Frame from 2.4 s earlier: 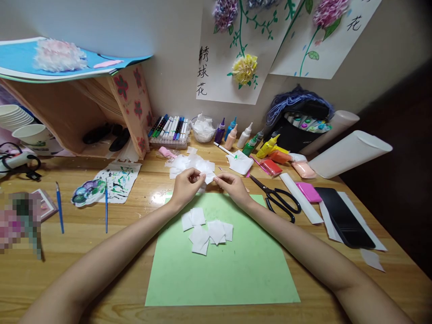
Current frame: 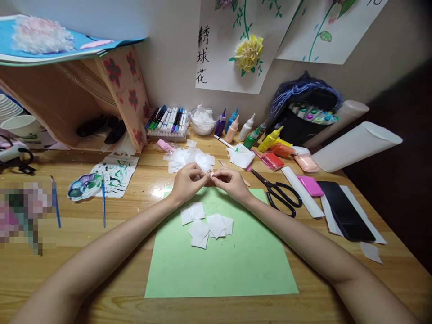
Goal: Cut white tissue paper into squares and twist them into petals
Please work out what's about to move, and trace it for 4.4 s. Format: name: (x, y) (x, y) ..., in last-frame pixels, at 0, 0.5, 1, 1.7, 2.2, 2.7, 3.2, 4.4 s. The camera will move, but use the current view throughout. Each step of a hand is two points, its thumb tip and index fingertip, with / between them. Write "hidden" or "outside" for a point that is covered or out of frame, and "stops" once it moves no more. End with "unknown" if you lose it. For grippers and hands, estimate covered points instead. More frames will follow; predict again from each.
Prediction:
left hand: (211, 175)/(209, 181) (211, 175)/(210, 180) (212, 176)/(210, 180) (212, 176)/(210, 180) (212, 176)/(210, 180) (210, 176)/(209, 181) (197, 164)/(196, 171) (210, 177)/(209, 178)

